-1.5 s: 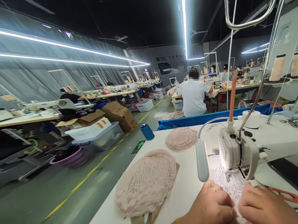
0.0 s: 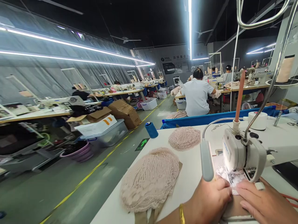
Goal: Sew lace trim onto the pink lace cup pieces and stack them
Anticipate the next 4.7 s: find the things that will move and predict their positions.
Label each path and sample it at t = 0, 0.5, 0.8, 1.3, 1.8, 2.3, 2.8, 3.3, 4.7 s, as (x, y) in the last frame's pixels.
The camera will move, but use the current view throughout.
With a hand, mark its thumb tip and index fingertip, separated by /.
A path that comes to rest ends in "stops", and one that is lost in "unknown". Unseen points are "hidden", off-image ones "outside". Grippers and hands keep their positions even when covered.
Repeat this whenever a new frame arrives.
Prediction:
pink lace cup piece with trim: (234, 182) (233, 180) (233, 179) (233, 190) (233, 198) (241, 198) (239, 195) (237, 198) (235, 186)
left hand: (230, 195)/(230, 198) (229, 188)/(230, 190) (228, 188)/(228, 189) (237, 216)/(224, 207) (225, 193)/(225, 191) (238, 219)/(225, 204) (239, 216)/(229, 205) (235, 208)/(230, 200) (235, 190)/(229, 193)
right hand: (246, 199)/(238, 196) (243, 194)/(233, 181) (243, 192)/(233, 179) (246, 201)/(234, 195) (255, 200)/(239, 200) (258, 191)/(250, 195) (251, 210)/(249, 217) (255, 207)/(244, 209) (242, 182)/(240, 190)

